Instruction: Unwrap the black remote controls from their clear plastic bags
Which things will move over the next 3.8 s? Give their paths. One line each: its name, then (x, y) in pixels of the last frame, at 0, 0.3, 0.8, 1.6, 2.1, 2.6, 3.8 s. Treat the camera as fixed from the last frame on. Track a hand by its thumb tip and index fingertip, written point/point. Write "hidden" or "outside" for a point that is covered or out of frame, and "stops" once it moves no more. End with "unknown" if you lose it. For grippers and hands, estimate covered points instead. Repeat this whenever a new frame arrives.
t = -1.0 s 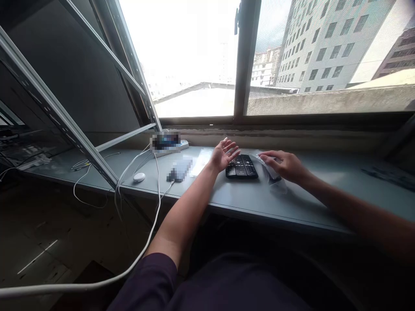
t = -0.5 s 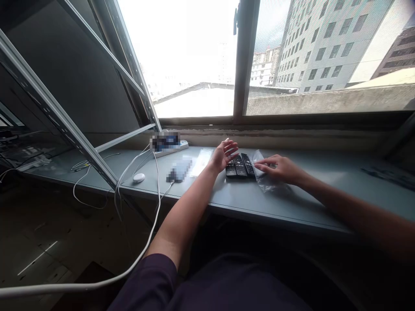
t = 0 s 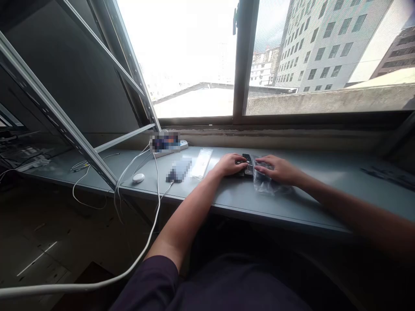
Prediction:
empty clear plastic bag: (202, 162) (202, 162) (202, 162) (201, 163) (202, 161) (219, 145) (252, 151)
left hand: (247, 164)/(248, 162) (247, 165)/(249, 162) (246, 159)/(246, 160) (225, 157)/(212, 154) (222, 156)/(211, 149) (224, 143)/(227, 134) (254, 150)/(255, 146)

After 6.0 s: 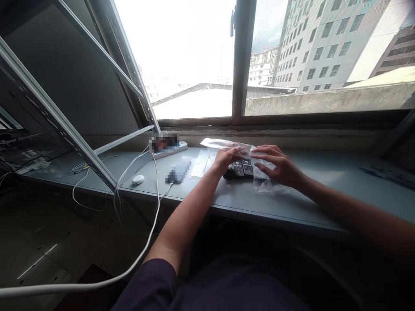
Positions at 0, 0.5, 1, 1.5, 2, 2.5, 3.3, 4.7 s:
empty clear plastic bag: (228, 146) (229, 146) (231, 148) (234, 150) (235, 151) (235, 147) (219, 146) (221, 146)
left hand: (242, 146)/(241, 145) (244, 147)/(243, 148) (236, 143)/(242, 145) (216, 142)/(223, 140) (207, 143)/(214, 140) (212, 136)/(221, 138) (215, 142)/(220, 141) (216, 142)/(220, 141)
right hand: (256, 164)/(248, 159) (255, 167)/(248, 158) (255, 166)/(249, 161) (255, 168)/(246, 161) (254, 170)/(245, 160) (253, 171)/(246, 155) (251, 181)/(244, 158) (256, 164)/(247, 158)

